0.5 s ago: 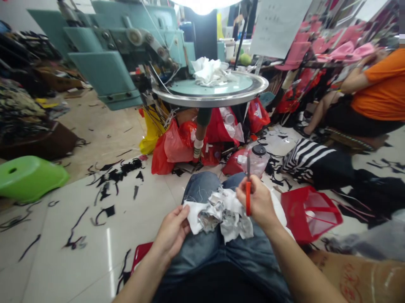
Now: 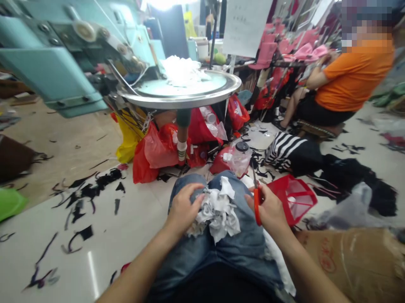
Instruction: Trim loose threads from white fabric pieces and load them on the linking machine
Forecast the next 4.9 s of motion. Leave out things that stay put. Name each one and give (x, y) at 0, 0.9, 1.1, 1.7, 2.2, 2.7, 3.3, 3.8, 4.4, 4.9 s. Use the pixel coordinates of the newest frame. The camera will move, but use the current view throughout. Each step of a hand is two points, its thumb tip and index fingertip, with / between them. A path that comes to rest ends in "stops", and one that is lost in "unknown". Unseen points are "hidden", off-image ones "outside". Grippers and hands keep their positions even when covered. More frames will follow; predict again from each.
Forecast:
red-handled scissors: (257, 199) (216, 247) (212, 231) (217, 186) (238, 203) (209, 202) (191, 201) (204, 189) (212, 227) (210, 229)
bunch of white fabric pieces: (218, 212) (222, 208) (222, 208) (220, 227) (217, 212) (224, 226) (217, 220) (214, 220) (218, 211) (218, 211)
white fabric piece: (183, 209) (185, 182) (186, 183) (192, 205) (190, 218) (190, 215) (179, 218) (178, 217) (173, 217) (172, 220)
left hand: (202, 194)/(205, 186) (180, 187)/(178, 185) (180, 189)/(177, 188) (193, 207)/(189, 196) (198, 212)/(195, 207) (198, 214)/(198, 220) (176, 214)/(177, 222) (181, 208)/(180, 212) (173, 210)/(173, 210) (175, 214)/(175, 213)
right hand: (246, 195)/(251, 191) (215, 213)/(197, 260) (211, 205)/(198, 243) (202, 201)/(206, 193) (225, 204)/(231, 204) (202, 217)/(201, 205) (192, 207)/(193, 200) (201, 193)/(202, 189) (201, 218)/(202, 235) (197, 219)/(208, 247)

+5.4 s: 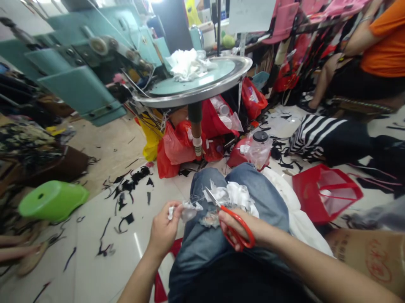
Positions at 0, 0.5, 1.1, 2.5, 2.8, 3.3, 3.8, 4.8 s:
red-handled scissors: (230, 221) (226, 248) (174, 219) (188, 268) (186, 243) (234, 190) (228, 184) (211, 202)
bunch of white fabric pieces: (235, 199) (235, 199) (235, 199) (235, 199) (235, 199) (235, 199) (231, 210) (235, 206)
white fabric piece: (186, 211) (156, 229) (143, 248) (110, 260) (118, 263) (152, 236) (192, 243) (165, 220)
left hand: (182, 208)/(181, 210) (151, 215)/(151, 213) (153, 228)/(156, 229) (133, 240)/(131, 245) (144, 242)/(137, 252) (161, 219)/(161, 216) (204, 221)/(202, 220) (169, 217)/(169, 215)
right hand: (216, 211)/(224, 236) (216, 258)/(223, 266) (165, 250)/(167, 233) (177, 261)/(181, 298) (171, 239)/(185, 261) (227, 191)/(228, 185) (219, 191)/(223, 187) (193, 208)/(201, 203)

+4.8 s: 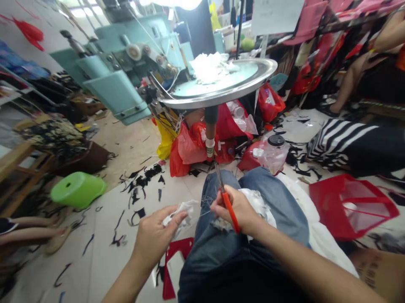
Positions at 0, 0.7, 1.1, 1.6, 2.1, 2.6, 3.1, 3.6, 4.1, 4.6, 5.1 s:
red-handled scissors: (227, 203) (207, 246) (202, 234) (212, 228) (227, 236) (229, 213) (367, 136) (326, 211) (259, 190) (300, 219) (253, 189)
bunch of white fabric pieces: (253, 210) (256, 211) (256, 211) (256, 211) (256, 211) (256, 211) (256, 211) (256, 211) (249, 213) (250, 204) (243, 205)
white fabric piece: (182, 215) (153, 198) (157, 201) (151, 203) (149, 208) (147, 193) (205, 46) hidden hidden hidden hidden
left hand: (186, 213)/(185, 211) (149, 191)/(146, 197) (156, 193)/(153, 200) (150, 194)/(147, 202) (150, 193)/(145, 200) (145, 195)/(141, 197) (204, 12)/(201, 34) (232, 56)/(224, 57) (239, 192)/(238, 191) (212, 197)/(209, 195) (220, 195)/(216, 200)
right hand: (209, 207)/(216, 203) (192, 244)/(199, 264) (181, 243)/(203, 248) (202, 220)/(200, 245) (219, 213)/(214, 241) (224, 196)/(213, 226) (307, 121)/(302, 109) (298, 201)/(299, 194) (252, 187)/(250, 186) (294, 219)/(297, 212) (247, 187)/(247, 183)

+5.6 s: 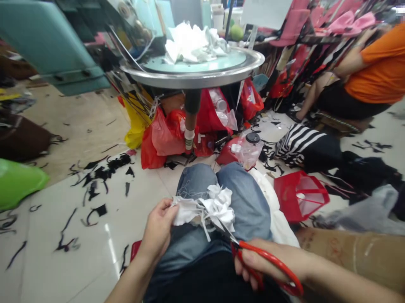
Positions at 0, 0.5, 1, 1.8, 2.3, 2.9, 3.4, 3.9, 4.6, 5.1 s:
red-handled scissors: (253, 257) (238, 253) (245, 253) (225, 245) (217, 242) (240, 212) (217, 202) (221, 189) (229, 237) (236, 222)
bunch of white fabric pieces: (217, 208) (217, 208) (217, 208) (217, 208) (217, 208) (217, 208) (213, 228) (210, 218) (214, 216) (214, 216)
white fabric piece: (185, 211) (181, 215) (172, 212) (167, 217) (159, 223) (127, 242) (197, 214) hidden hidden hidden
left hand: (181, 204)/(177, 207) (174, 211)/(172, 212) (164, 207)/(164, 203) (157, 215)/(157, 208) (151, 220)/(152, 214) (124, 236)/(122, 232) (203, 216)/(202, 213) (201, 199)/(202, 198) (191, 198)/(194, 198) (182, 196)/(185, 196)
right hand: (242, 255)/(242, 281) (226, 218)/(231, 273) (230, 239)/(237, 276) (206, 246)/(223, 260) (198, 245)/(219, 253) (226, 199)/(234, 226) (212, 210)/(216, 203) (220, 189)/(221, 186) (222, 216)/(216, 251) (226, 205)/(227, 232)

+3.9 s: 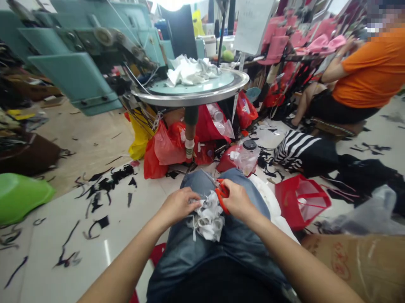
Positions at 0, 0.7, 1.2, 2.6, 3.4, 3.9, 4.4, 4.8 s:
red-handled scissors: (220, 193) (227, 236) (233, 223) (248, 207) (206, 224) (275, 162) (295, 206) (223, 194)
white fabric piece: hidden hidden hidden (161, 192) (145, 192) (196, 109) hidden hidden
left hand: (201, 203)/(202, 202) (191, 202)/(194, 201) (183, 199)/(186, 199) (168, 181)/(167, 183) (157, 171)/(155, 174) (186, 56)/(184, 83) (174, 90)/(173, 75) (195, 192)/(197, 191)
right hand: (219, 192)/(219, 190) (219, 216)/(215, 251) (223, 206)/(226, 233) (240, 222)/(247, 204) (203, 212)/(196, 243) (237, 154)/(240, 141) (276, 197)/(275, 196) (223, 195)/(221, 190)

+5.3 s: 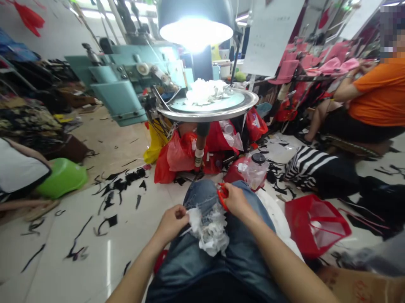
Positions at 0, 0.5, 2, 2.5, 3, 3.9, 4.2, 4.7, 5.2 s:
red-handled scissors: (221, 194) (215, 192) (239, 191) (223, 237) (224, 222) (223, 244) (244, 242) (219, 210) (225, 179)
white fabric piece: (194, 219) (192, 216) (188, 214) (189, 211) (188, 214) (185, 229) (179, 228) (149, 220) (151, 207)
left hand: (191, 217)/(187, 219) (192, 212)/(188, 214) (191, 208)/(186, 201) (189, 206)/(187, 203) (188, 209)/(185, 204) (182, 218)/(179, 215) (183, 223)/(182, 217) (161, 216)/(157, 211) (168, 201)/(168, 198)
right hand: (219, 195)/(218, 192) (212, 193)/(213, 193) (235, 194)/(236, 187) (217, 212)/(213, 247) (218, 202)/(217, 224) (212, 227)/(219, 257) (231, 235)/(245, 260) (223, 210)/(222, 208) (219, 186)/(224, 183)

